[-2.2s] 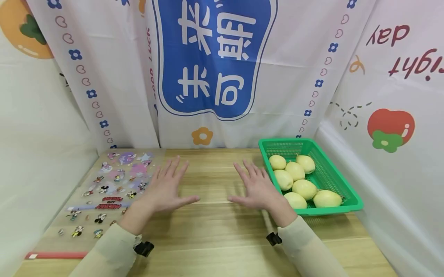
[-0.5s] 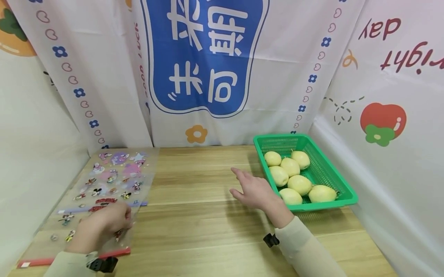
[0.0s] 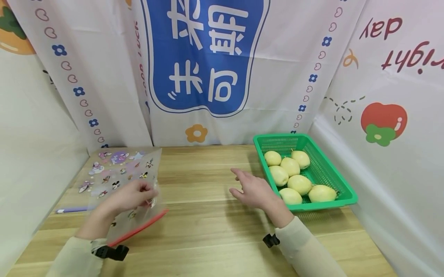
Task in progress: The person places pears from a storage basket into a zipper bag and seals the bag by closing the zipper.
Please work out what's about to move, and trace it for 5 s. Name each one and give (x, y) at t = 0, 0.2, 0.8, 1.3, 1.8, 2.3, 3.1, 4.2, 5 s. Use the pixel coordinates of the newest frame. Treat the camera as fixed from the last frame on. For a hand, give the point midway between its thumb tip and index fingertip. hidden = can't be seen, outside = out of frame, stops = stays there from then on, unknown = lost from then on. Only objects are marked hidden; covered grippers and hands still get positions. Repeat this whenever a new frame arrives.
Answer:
clear cartoon-print bag with red zipper: (128, 202) (143, 202) (176, 193) (198, 188) (200, 188) (199, 179) (194, 172) (199, 175) (197, 175)
left hand: (149, 196) (164, 185) (192, 161) (195, 153) (204, 157) (193, 157) (177, 150) (192, 148) (190, 148)
right hand: (225, 179) (221, 180) (215, 184) (214, 186) (215, 182) (221, 164) (228, 162) (224, 156) (274, 153)

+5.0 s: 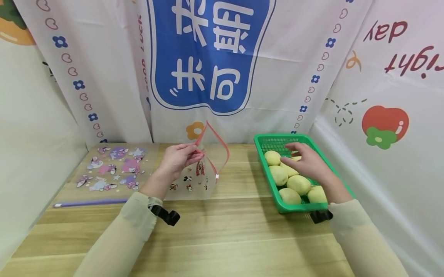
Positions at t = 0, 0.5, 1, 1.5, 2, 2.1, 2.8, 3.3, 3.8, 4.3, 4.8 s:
pale yellow pear: (298, 185) (298, 185) (296, 185) (296, 184) (301, 177) (300, 173) (289, 144) (268, 131) (239, 128) (217, 133) (210, 144)
right hand: (275, 153) (289, 176) (288, 183) (288, 184) (292, 175) (292, 171) (282, 140) (262, 129) (233, 125) (212, 129) (205, 141)

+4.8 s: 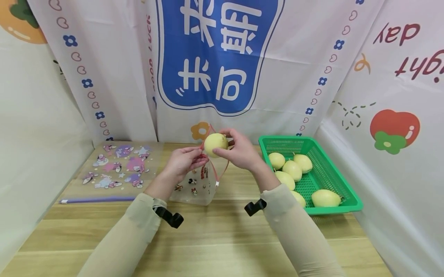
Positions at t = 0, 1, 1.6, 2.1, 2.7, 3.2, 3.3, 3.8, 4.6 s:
pale yellow pear: (216, 145) hidden (204, 174) stops
right hand: (210, 142) (203, 156) (209, 154) (230, 152) (266, 162) (280, 180) (281, 184) (282, 198) (283, 198)

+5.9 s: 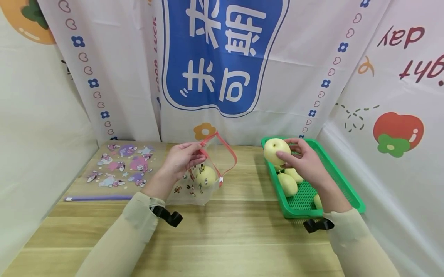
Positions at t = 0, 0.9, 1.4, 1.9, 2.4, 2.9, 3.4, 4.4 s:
pale yellow pear: (206, 176) (207, 176) (206, 176) (197, 183) (188, 190) stops
pale yellow pear: (277, 152) (222, 146) (218, 154) (206, 172) (202, 176) stops
pale yellow pear: (318, 202) (318, 202) (318, 202) (318, 202) (318, 202) (318, 202) (318, 202) (330, 200)
right hand: (273, 147) (217, 143) (207, 153) (205, 153) (214, 153) (237, 156) (272, 163) (308, 192)

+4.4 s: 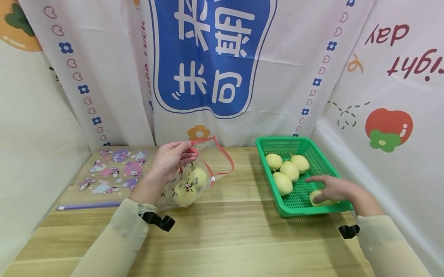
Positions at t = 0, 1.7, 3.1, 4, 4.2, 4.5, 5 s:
pale yellow pear: (321, 198) (302, 178) (252, 138) (209, 153) (205, 158) (197, 176) (205, 189)
right hand: (302, 191) (291, 172) (248, 132) (203, 146) (196, 153) (196, 156) (208, 154)

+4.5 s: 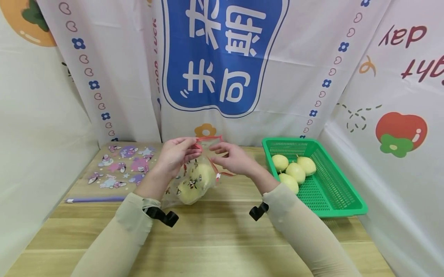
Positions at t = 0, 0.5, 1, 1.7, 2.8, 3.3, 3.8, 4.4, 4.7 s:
pale yellow pear: (206, 174) (213, 188) stops
pale yellow pear: (289, 183) (289, 183) (289, 183) (289, 183) (291, 189) (292, 190) (290, 177) (277, 152) (268, 149)
right hand: (204, 155) (216, 153) (238, 148) (268, 153) (279, 183) (280, 185) (279, 171) (269, 146) (261, 143)

